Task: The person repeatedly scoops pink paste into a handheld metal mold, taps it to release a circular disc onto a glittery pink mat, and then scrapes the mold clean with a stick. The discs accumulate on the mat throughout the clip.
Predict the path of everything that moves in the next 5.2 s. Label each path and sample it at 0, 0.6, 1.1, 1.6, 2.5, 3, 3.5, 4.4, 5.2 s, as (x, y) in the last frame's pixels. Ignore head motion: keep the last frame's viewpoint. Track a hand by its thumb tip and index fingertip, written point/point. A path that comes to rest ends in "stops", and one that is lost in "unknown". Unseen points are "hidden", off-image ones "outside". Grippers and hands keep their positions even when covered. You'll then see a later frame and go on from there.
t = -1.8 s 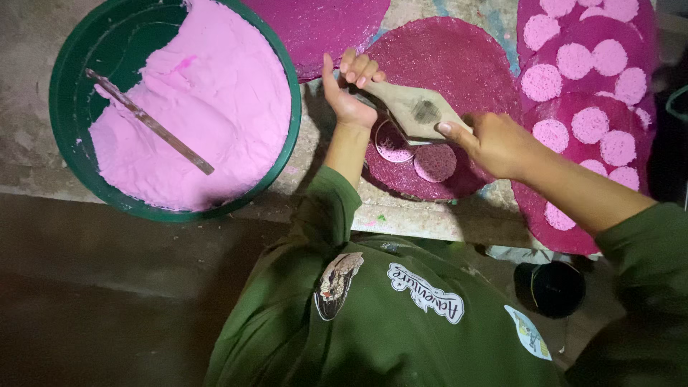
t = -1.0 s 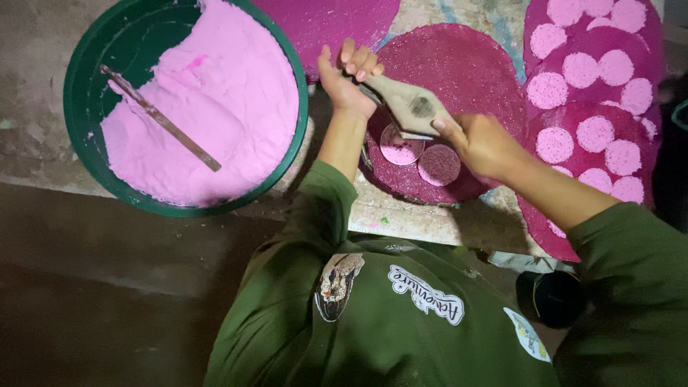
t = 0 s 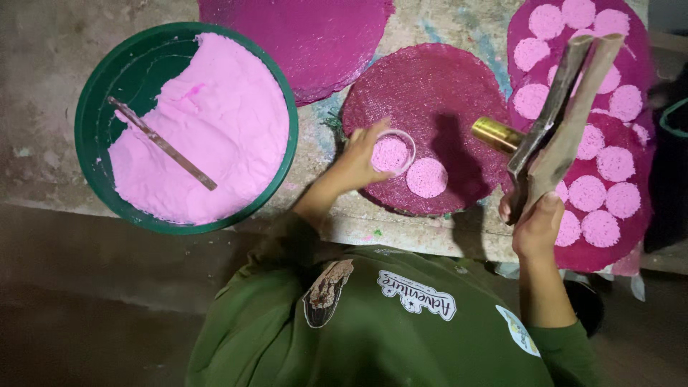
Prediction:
wooden hand press with brass nozzle: (550, 145) (381, 257) (294, 267) (178, 137) (141, 147) (186, 142) (175, 142) (186, 141) (161, 120)
white plastic ring: (392, 153) (385, 109) stops
flat wooden stick: (162, 144) (162, 144) (162, 144) (162, 144) (224, 146) (245, 109) (163, 128) hidden (206, 101)
left hand: (391, 175)/(385, 113) (370, 260)/(392, 230) (250, 286)/(259, 260) (208, 171)/(219, 163) (168, 143)/(157, 136) (201, 156)/(154, 108) (212, 154)/(202, 133) (218, 145)/(168, 95) (194, 125)/(146, 94)
right hand: (555, 197)/(514, 184) (421, 262)/(440, 210) (342, 265)/(350, 248) (192, 71)/(149, 23) (247, 145)/(236, 139) (254, 114)/(259, 110) (229, 107)/(229, 96) (223, 144)/(214, 134) (238, 119)/(213, 95)

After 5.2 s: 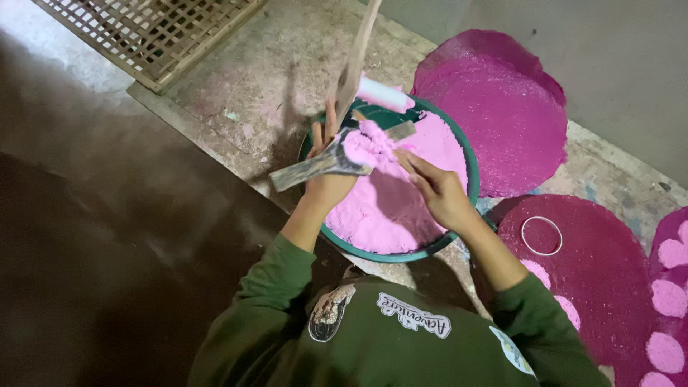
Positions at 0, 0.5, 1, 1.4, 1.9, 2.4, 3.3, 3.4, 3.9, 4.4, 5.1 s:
wooden hand press with brass nozzle: (346, 148) (304, 115) (481, 244) (486, 308) (607, 343) (631, 379) (537, 318) (545, 320) (533, 269) (545, 275) (543, 270)
flat wooden stick: (402, 157) (383, 162) (369, 168) stops
round glittery dark pink mat: (581, 279) (581, 279) (581, 279) (581, 279) (595, 281) (601, 291) (610, 281) stops
left hand: (364, 163)/(352, 127) (328, 134)/(329, 133) (436, 262)/(448, 254) (466, 324)/(471, 317) (502, 232)/(494, 190) (470, 283)/(463, 240) (506, 214)/(558, 226) (503, 207)/(563, 219) (480, 188)/(490, 195) (497, 196)/(503, 204) (496, 193)/(501, 200)
right hand: (410, 180)/(402, 153) (397, 178)/(390, 158) (586, 252)/(624, 178) (513, 342)/(533, 316) outside/(565, 356) outside/(579, 383) (581, 376)/(509, 364) (573, 364)/(510, 366) (562, 303)/(549, 343) (570, 308)/(562, 321) (561, 302)/(557, 335)

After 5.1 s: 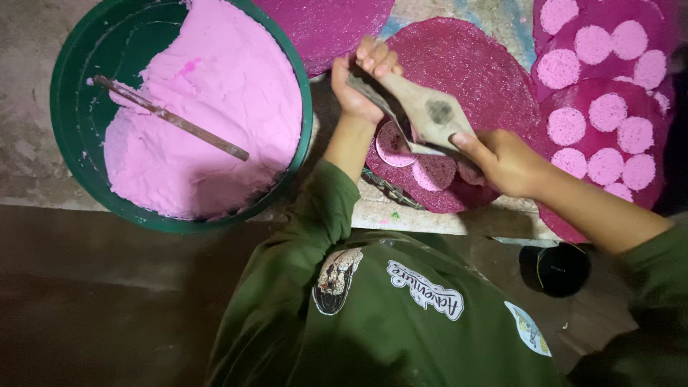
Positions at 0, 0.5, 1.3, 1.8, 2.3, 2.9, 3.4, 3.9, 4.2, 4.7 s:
wooden hand press with brass nozzle: (429, 114) (417, 105) (564, 148) (527, 132) (426, 70) (418, 68) (397, 72) (414, 59) (416, 54) (467, 27)
white plastic ring: (397, 143) (397, 143) (406, 124) (397, 99) stops
left hand: (349, 52)/(357, 58) (338, 35)/(356, 34) (397, 152)/(396, 80) (385, 100)/(388, 52) (315, 10)/(352, 25) (325, 21)/(348, 40) (307, 13)/(333, 35) (321, 1)/(346, 16) (332, 15)/(381, 22) (372, 85)/(373, 49)
right hand: (454, 138)/(467, 167) (443, 135)/(444, 136) (578, 203)/(526, 164) (551, 177)/(500, 159) (461, 78)/(471, 121) (446, 79)/(471, 101) (425, 82)/(437, 100) (440, 67)/(454, 90) (446, 68)/(456, 91) (492, 57)/(476, 87)

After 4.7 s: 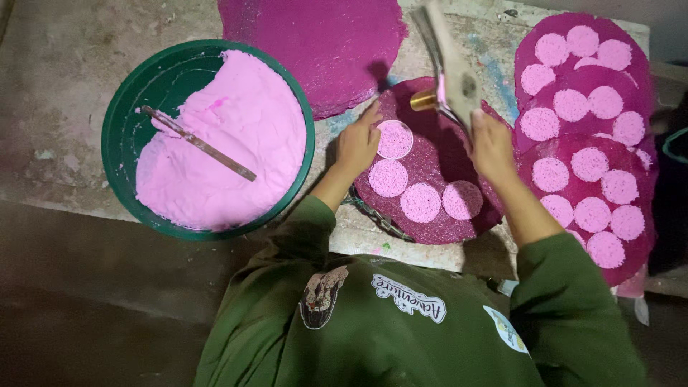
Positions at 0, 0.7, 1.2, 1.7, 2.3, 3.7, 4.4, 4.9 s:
wooden hand press with brass nozzle: (457, 86) (524, 151) (531, 158) (538, 146) (354, 300) (177, 166) (168, 159) (223, 160)
white plastic ring: (392, 140) (391, 139) (389, 136) (401, 125) (420, 107) stops
flat wooden stick: (199, 144) (199, 144) (199, 144) (199, 144) (199, 144) hidden (274, 146) (262, 147)
left hand: (375, 130)/(377, 101) (384, 149)/(394, 126) (396, 154)/(377, 108) (466, 148)/(487, 61) (346, 288)/(353, 272) (198, 155)/(179, 146) (198, 156)/(152, 132) (238, 151)/(221, 129)
right hand: (478, 111)/(468, 136) (537, 189)/(502, 191) (539, 197)/(502, 202) (522, 193)/(509, 192) (397, 302)/(406, 261) (243, 122)/(252, 120) (294, 144)/(282, 148) (254, 161)/(235, 151)

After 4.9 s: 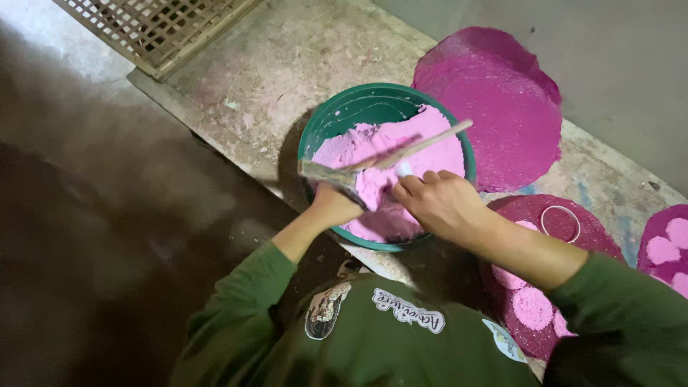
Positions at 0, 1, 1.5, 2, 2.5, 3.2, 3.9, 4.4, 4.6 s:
wooden hand press with brass nozzle: (357, 177) (353, 137) (361, 154) (360, 163) (352, 157) (293, 138) (462, 234) (492, 294) (527, 311)
flat wooden stick: (411, 187) (391, 179) (395, 143) (393, 175) (394, 162) stops
left hand: (376, 177)/(368, 153) (357, 142)/(330, 95) (383, 155)/(381, 118) (379, 183)/(375, 134) (362, 168)/(366, 128) (316, 141)/(300, 125) (456, 248)/(455, 227) (462, 315)/(487, 300) (484, 305)/(505, 289)
right hand: (413, 197)/(401, 181) (408, 199)/(401, 175) (422, 154)/(422, 154) (435, 187)/(425, 173) (440, 183)/(433, 172) (385, 175)/(368, 151) (530, 289)/(563, 283) (495, 328)/(529, 301) (525, 369)/(515, 317)

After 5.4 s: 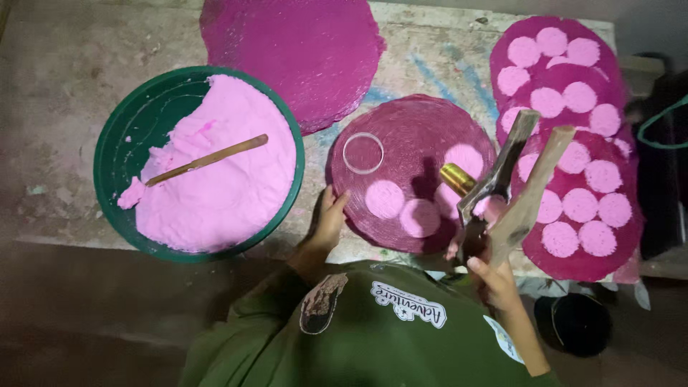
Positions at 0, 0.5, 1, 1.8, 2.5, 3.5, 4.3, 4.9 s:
wooden hand press with brass nozzle: (503, 210) (489, 211) (485, 211) (376, 175) (377, 168) (376, 163) (560, 203) (418, 241)
white plastic ring: (363, 153) (359, 191) (370, 198) (370, 197) (370, 197) (370, 197) (390, 173) (415, 175)
left hand: (350, 186)/(341, 171) (361, 220)/(360, 205) (379, 220)/(375, 195) (286, 135)/(302, 144) (297, 125)/(309, 135) (297, 120)/(313, 126) (389, 198)/(392, 142) (419, 244)/(434, 219)
right hand: (472, 262)/(462, 236) (462, 259)/(455, 232) (464, 263)/(454, 236) (406, 183)/(434, 213) (401, 181)/(416, 179) (401, 176)/(411, 179) (569, 250)/(534, 229) (453, 281)/(473, 259)

